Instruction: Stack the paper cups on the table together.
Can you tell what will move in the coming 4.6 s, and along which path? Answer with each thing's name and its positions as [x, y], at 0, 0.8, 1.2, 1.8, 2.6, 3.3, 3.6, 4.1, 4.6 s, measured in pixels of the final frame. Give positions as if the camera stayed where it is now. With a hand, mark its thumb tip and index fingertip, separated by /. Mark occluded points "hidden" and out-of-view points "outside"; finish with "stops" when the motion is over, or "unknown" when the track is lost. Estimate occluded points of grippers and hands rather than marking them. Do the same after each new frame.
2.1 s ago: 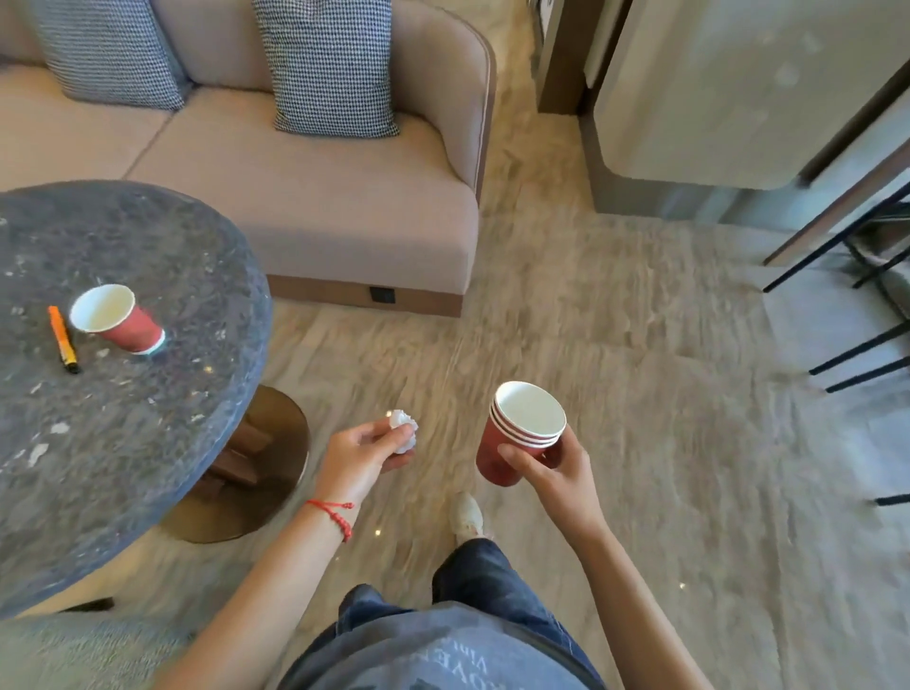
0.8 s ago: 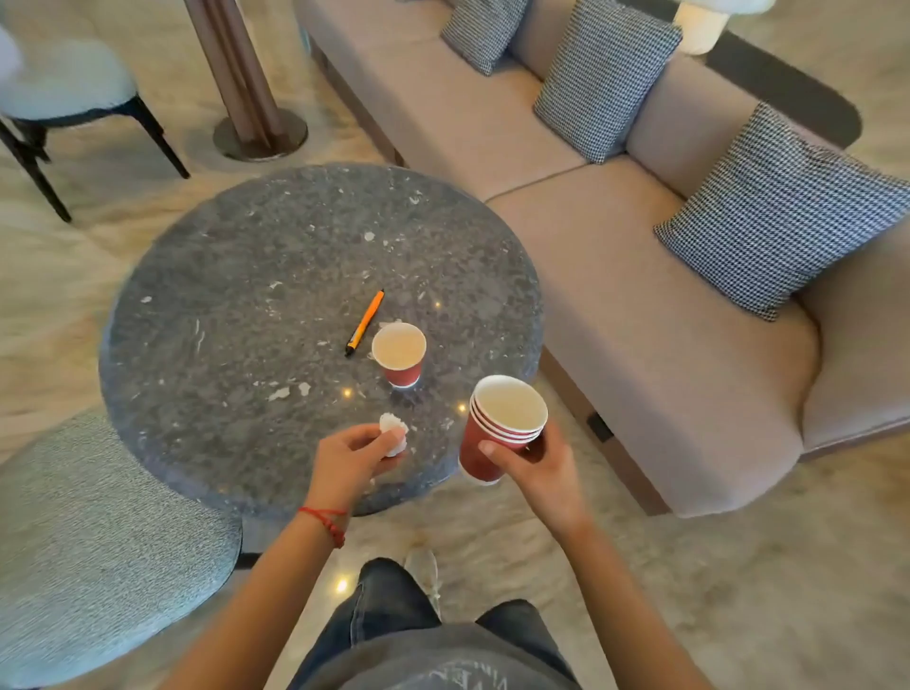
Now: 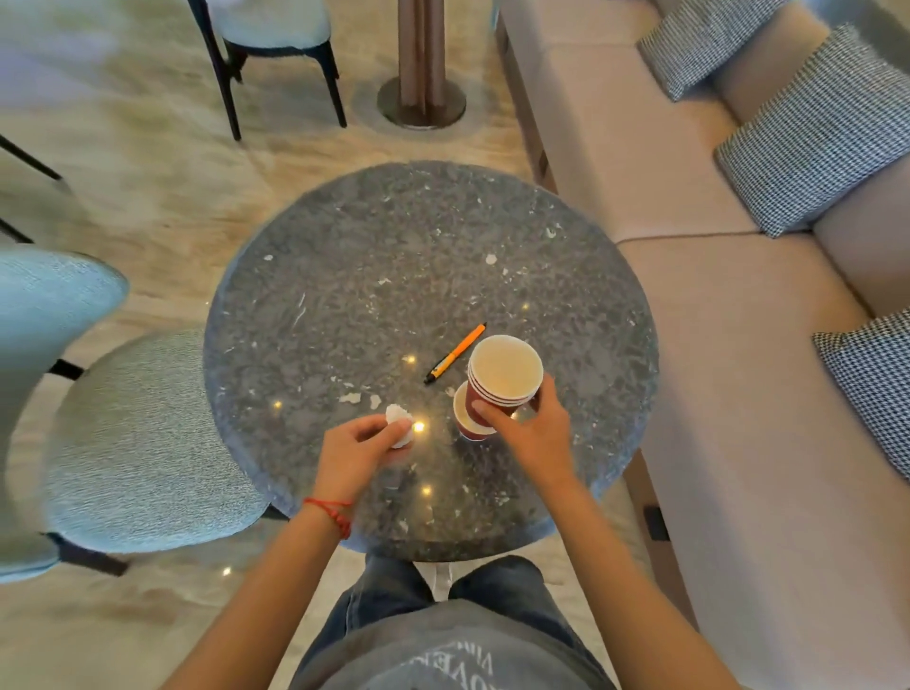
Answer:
stack of red paper cups: [502, 380] [479, 393] [516, 406] [699, 619] outside hidden hidden hidden hidden
crumpled white tissue: [400, 424] [378, 439] [415, 428] [585, 520] outside hidden hidden hidden hidden
red paper cup: [468, 415] [485, 429] [494, 435] [647, 623] outside hidden hidden hidden hidden
left hand: [408, 418]/[410, 419] [386, 436]/[387, 434] [424, 425]/[426, 425] [593, 526]/[597, 525] outside unknown
right hand: [473, 406]/[510, 367] [451, 426]/[485, 383] [482, 434]/[521, 397] [638, 612]/[701, 616] outside unknown

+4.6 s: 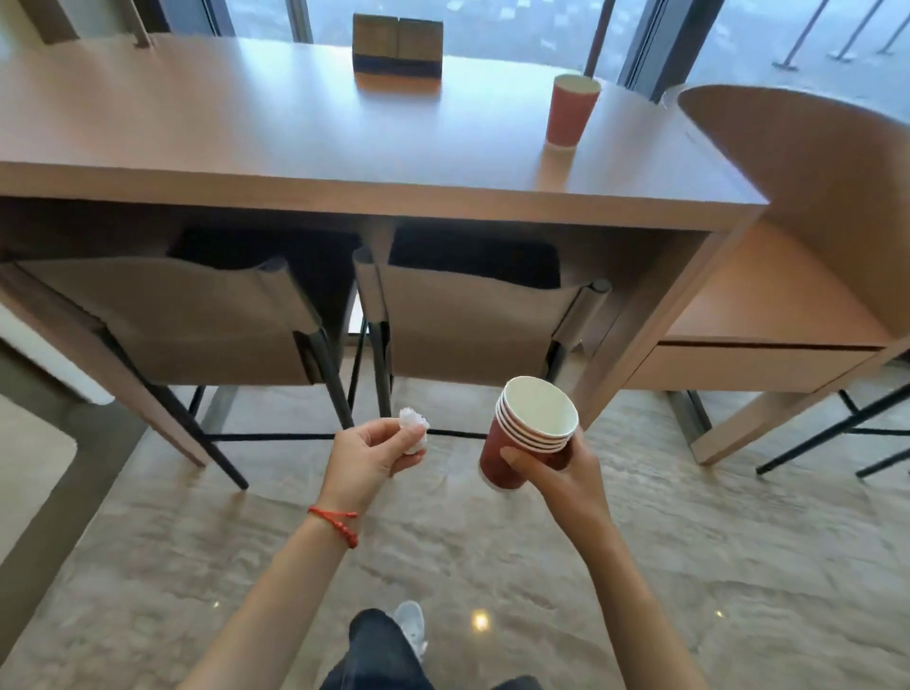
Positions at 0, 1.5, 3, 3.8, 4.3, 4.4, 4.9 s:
stack of red paper cups: [536, 415] [607, 13] [714, 107] outside outside outside outside
crumpled white tissue: [412, 428] [508, 84] [604, 115] outside outside outside outside
red paper cup: [512, 455] [589, 47] hidden hidden hidden hidden hidden
red paper cup: [570, 112] [570, 112] [679, 156] outside outside outside outside
left hand: [423, 425]/[423, 426] [516, 77]/[514, 88] [614, 110]/[613, 120] outside outside outside outside
right hand: [501, 456]/[531, 409] [580, 31]/[609, 9] [675, 135]/[701, 122] outside outside outside outside

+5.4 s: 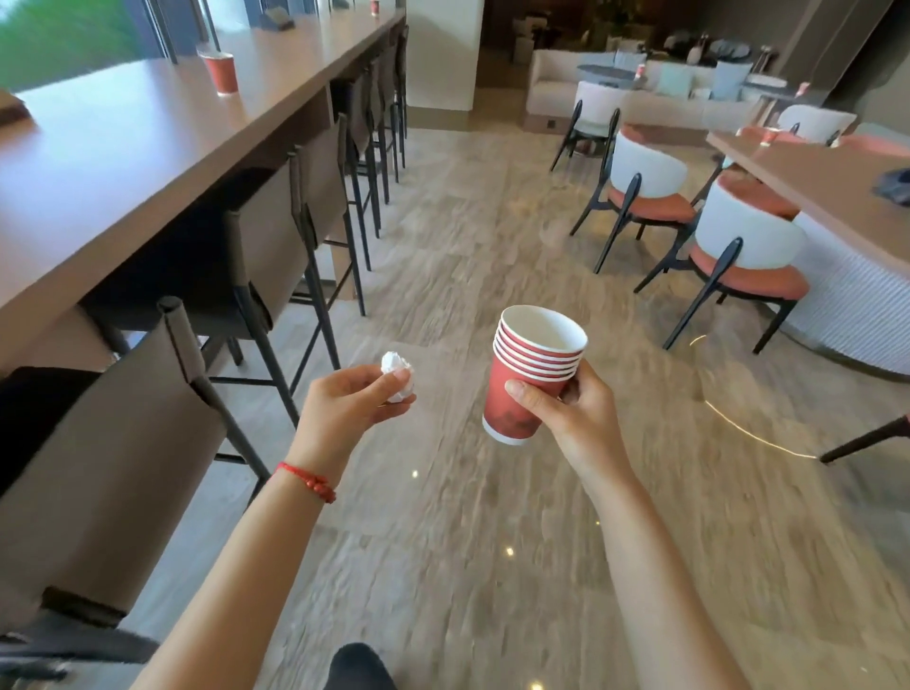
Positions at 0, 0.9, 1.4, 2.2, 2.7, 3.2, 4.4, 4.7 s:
stack of red paper cups: [540, 339] [501, 146] [510, 121] [443, 67] [377, 36] [325, 27] outside [194, 20]
crumpled white tissue: [397, 374] [428, 163] [454, 137] [400, 80] [354, 54] [321, 44] [201, 43] [203, 47]
red paper cup: [519, 404] [487, 166] [504, 135] [441, 77] [388, 44] [345, 39] [214, 9] hidden
left hand: [403, 366]/[410, 373] [432, 160]/[434, 165] [457, 133]/[458, 139] [401, 79]/[403, 80] [353, 52]/[358, 53] [323, 36]/[316, 45] [201, 37]/[200, 45] [204, 42]/[203, 47]
right hand: [506, 388]/[527, 352] [483, 165]/[495, 158] [498, 138]/[505, 129] [437, 81]/[440, 76] [382, 50]/[373, 43] [340, 40]/[321, 37] [203, 11]/outside [214, 44]/[196, 27]

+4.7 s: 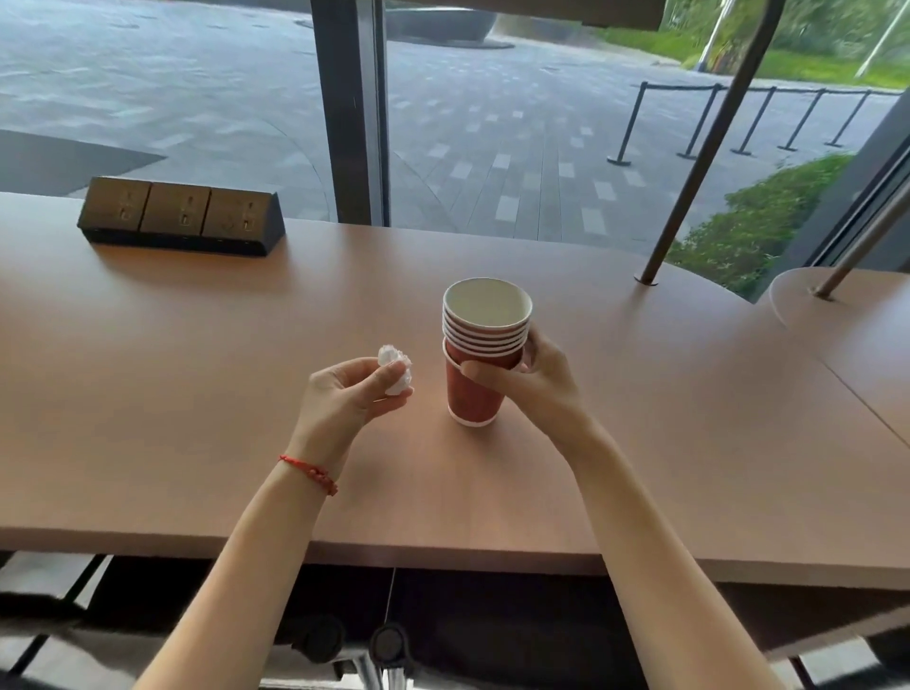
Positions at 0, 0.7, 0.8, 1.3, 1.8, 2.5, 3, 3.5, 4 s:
stack of red paper cups: [486, 312] [564, 348] [601, 362] outside hidden hidden hidden hidden hidden
crumpled white tissue: [395, 367] [436, 386] [465, 395] [803, 608] hidden hidden hidden hidden hidden
red paper cup: [475, 390] [528, 423] [560, 441] outside hidden hidden hidden hidden hidden
left hand: [405, 362]/[407, 365] [445, 383]/[452, 386] [475, 393]/[483, 398] [840, 625]/[821, 605] unknown
right hand: [464, 371]/[483, 321] [519, 418]/[542, 379] [549, 434]/[574, 396] outside unknown

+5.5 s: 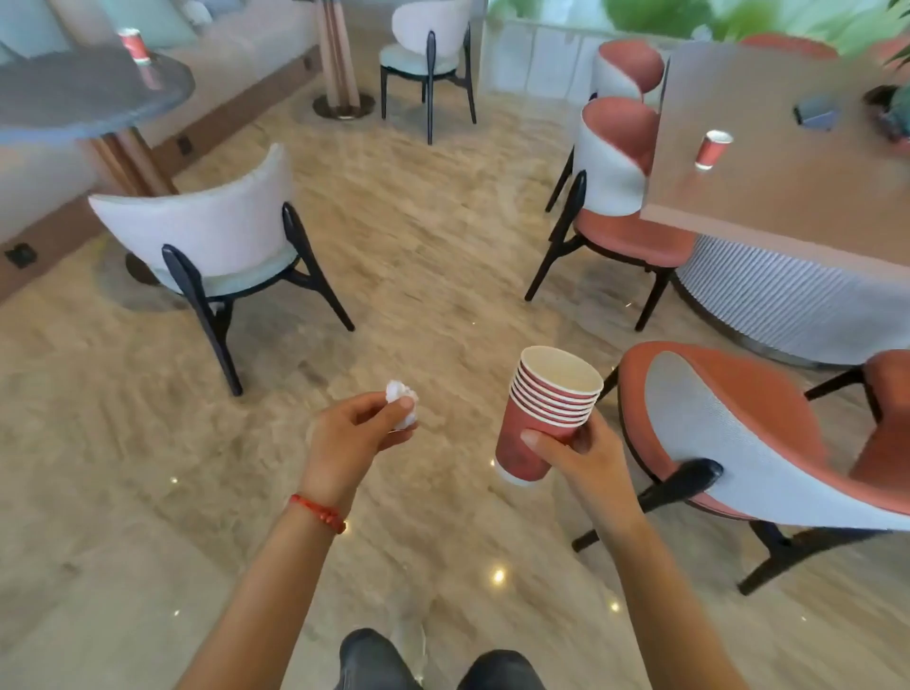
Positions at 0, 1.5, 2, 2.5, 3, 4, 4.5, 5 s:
stack of red paper cups: [557, 378] [620, 91] [678, 92] [738, 90] [744, 113] [712, 148] [725, 159] [733, 163]
crumpled white tissue: [402, 403] [561, 100] [621, 87] [677, 89] [690, 101] [690, 121] [697, 133] [715, 146]
red paper cup: [530, 447] [600, 115] [652, 111] [709, 105] [717, 123] hidden hidden hidden
red paper cup: [712, 149] [712, 149] [712, 149] [712, 149] [712, 149] [702, 158] [697, 162] [706, 165]
left hand: [409, 396]/[417, 399] [563, 99]/[565, 98] [623, 88]/[626, 85] [682, 87]/[682, 89] [693, 103]/[694, 101] [693, 124]/[695, 120] [699, 134]/[701, 133] [716, 149]/[717, 146]
right hand: [523, 439]/[544, 397] [596, 111]/[612, 98] [647, 102]/[664, 105] [706, 102]/[728, 97] [714, 120]/[736, 118] [693, 143]/[716, 151] [698, 157]/[718, 161] [708, 154]/[728, 170]

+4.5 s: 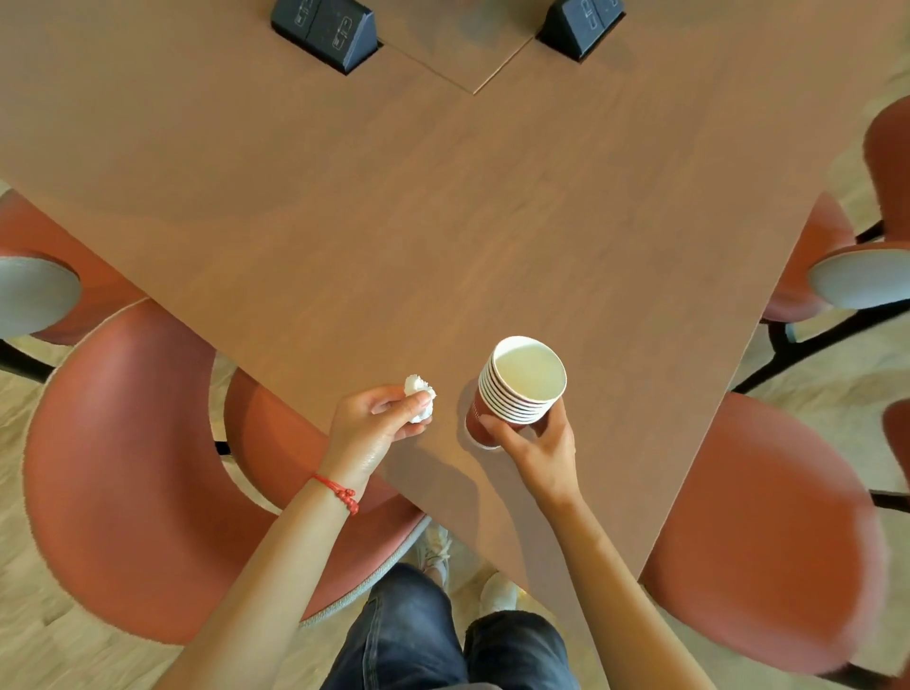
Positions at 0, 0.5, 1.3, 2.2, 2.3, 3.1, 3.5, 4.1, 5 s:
stack of red paper cups: [526, 373] [719, 511] outside hidden outside hidden hidden hidden hidden
crumpled white tissue: [419, 397] [590, 474] outside outside outside hidden hidden hidden hidden
red paper cup: [488, 423] [642, 536] outside outside outside hidden hidden hidden hidden
left hand: [428, 394]/[431, 392] [598, 474]/[606, 481] outside outside outside unknown
right hand: [481, 419]/[516, 383] [648, 545]/[693, 501] outside outside outside unknown

